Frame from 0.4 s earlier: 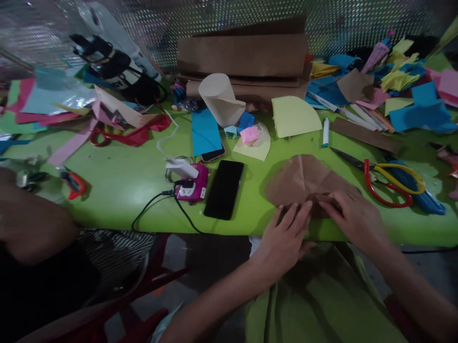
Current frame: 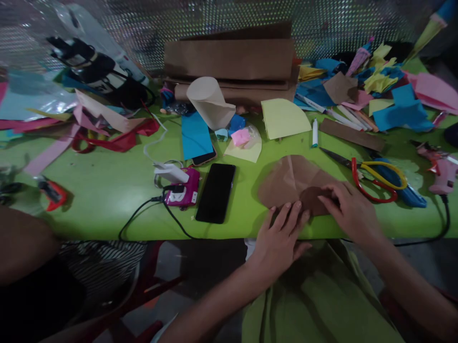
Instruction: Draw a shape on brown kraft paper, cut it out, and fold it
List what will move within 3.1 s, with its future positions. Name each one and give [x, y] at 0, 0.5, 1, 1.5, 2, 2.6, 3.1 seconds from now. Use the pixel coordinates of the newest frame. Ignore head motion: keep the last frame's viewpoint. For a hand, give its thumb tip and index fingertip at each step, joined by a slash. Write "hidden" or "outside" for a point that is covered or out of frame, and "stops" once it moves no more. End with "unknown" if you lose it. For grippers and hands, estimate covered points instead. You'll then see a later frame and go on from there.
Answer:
brown kraft paper cutout: [296, 184] [301, 185] [302, 185] [304, 185] [310, 194] [306, 203] [299, 165]
left hand: [310, 244]/[308, 211] [308, 242]/[304, 212] [308, 240]/[306, 211] [304, 240]/[305, 212] [295, 244]/[297, 217] [318, 243]/[318, 236] [311, 186]/[307, 184]
right hand: [321, 196]/[323, 191] [318, 241]/[308, 220] [341, 230]/[333, 209] [342, 230]/[336, 211] [337, 233]/[334, 226] [340, 234]/[335, 232] [353, 204]/[351, 194]

